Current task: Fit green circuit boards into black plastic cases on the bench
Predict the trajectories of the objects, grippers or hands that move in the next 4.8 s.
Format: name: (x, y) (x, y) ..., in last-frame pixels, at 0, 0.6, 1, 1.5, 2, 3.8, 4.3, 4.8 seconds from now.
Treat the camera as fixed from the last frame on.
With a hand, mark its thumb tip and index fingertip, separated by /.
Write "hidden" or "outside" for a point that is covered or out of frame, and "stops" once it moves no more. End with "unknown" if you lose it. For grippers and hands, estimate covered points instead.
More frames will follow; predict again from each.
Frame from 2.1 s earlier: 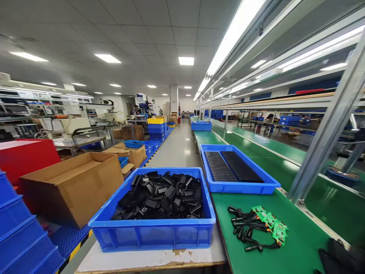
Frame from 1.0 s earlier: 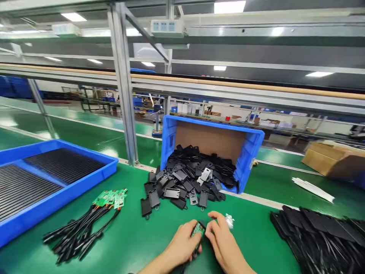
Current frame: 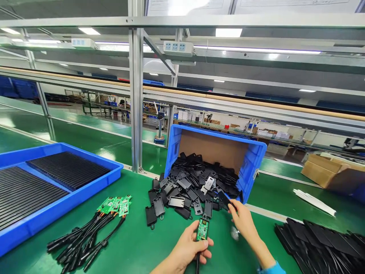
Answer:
green circuit board with cables: (202, 230) (210, 238) hidden hidden hidden hidden hidden hidden
black plastic case base: (202, 228) (208, 241) (209, 243) (209, 243) (209, 245) hidden hidden hidden
black plastic case lid: (225, 198) (213, 248) (211, 244) (210, 244) (210, 244) hidden hidden (259, 230)
green circuit board with cables: hidden hidden hidden hidden hidden (113, 210) (160, 221) (212, 233)
left hand: (211, 241)/(199, 222) outside/(217, 243) (223, 268)/(218, 244) (225, 271)/(218, 244) (221, 266)/(220, 244) (127, 229)/(136, 215) (169, 248)/(166, 230) (178, 224)/(183, 208)
right hand: (229, 206)/(225, 204) (218, 231)/(216, 233) (217, 233)/(216, 232) (218, 234)/(218, 235) (218, 230)/(214, 239) unknown

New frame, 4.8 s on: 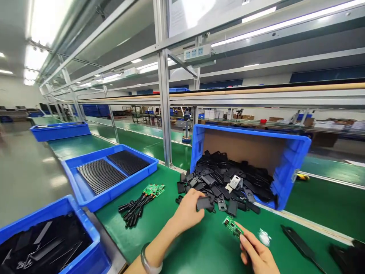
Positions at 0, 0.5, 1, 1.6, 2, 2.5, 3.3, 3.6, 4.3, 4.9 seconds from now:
green circuit board with cables: (233, 227) (236, 221) (233, 223) (228, 225) (227, 225) (227, 225) (232, 239) (228, 227) (229, 223) hidden
black plastic case base: (204, 203) (230, 216) (230, 220) (227, 222) (227, 222) (227, 222) (231, 238) (228, 226) (229, 222) (232, 231)
black plastic case lid: hidden hidden hidden hidden hidden hidden hidden hidden (250, 199) (235, 231)
left hand: (200, 211)/(204, 198) (238, 228)/(237, 212) (234, 224)/(235, 212) (230, 217)/(227, 213) (229, 217)/(225, 213) (231, 221)/(227, 214) (234, 247)/(241, 247) (233, 231)/(234, 225) (240, 237)/(234, 225) (247, 260)/(244, 233)
right hand: (242, 233)/(238, 224) (245, 234)/(243, 226) (243, 235)/(240, 229) (232, 238)/(239, 250) (235, 236)/(239, 252) (232, 236)/(239, 254) (240, 237)/(236, 241) (259, 234)/(260, 241) (255, 210)/(252, 209) (242, 227)/(242, 224)

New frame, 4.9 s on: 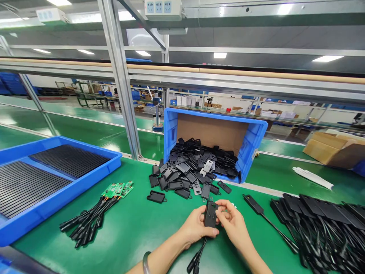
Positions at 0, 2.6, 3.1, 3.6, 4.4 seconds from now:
black plastic case lid: (211, 214) hidden hidden (249, 206) (249, 206)
green circuit board with cables: hidden hidden hidden (205, 200) (197, 203)

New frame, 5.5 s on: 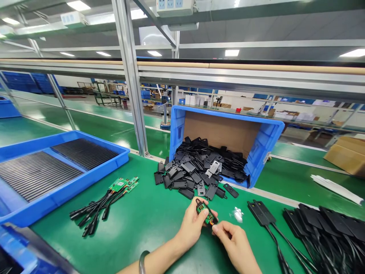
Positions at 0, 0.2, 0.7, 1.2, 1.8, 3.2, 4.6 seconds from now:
green circuit board with cables: (206, 214) (206, 214) (208, 218) (210, 224) (208, 215) hidden hidden
black plastic case base: (206, 212) (206, 211) (207, 218) (210, 223) (208, 214) (210, 219) hidden
black plastic case lid: hidden hidden hidden hidden hidden (213, 220) (251, 210)
left hand: (210, 208)/(206, 206) (211, 208)/(208, 206) (212, 223)/(213, 225) (214, 228)/(213, 232) (213, 218)/(210, 220) (222, 239)/(221, 218) (219, 230)/(212, 203)
right hand: (212, 224)/(216, 240) (212, 223)/(220, 240) (220, 225)/(213, 217) (218, 224)/(216, 225) (237, 213)/(237, 219) (221, 213)/(220, 208) (249, 215)/(263, 202)

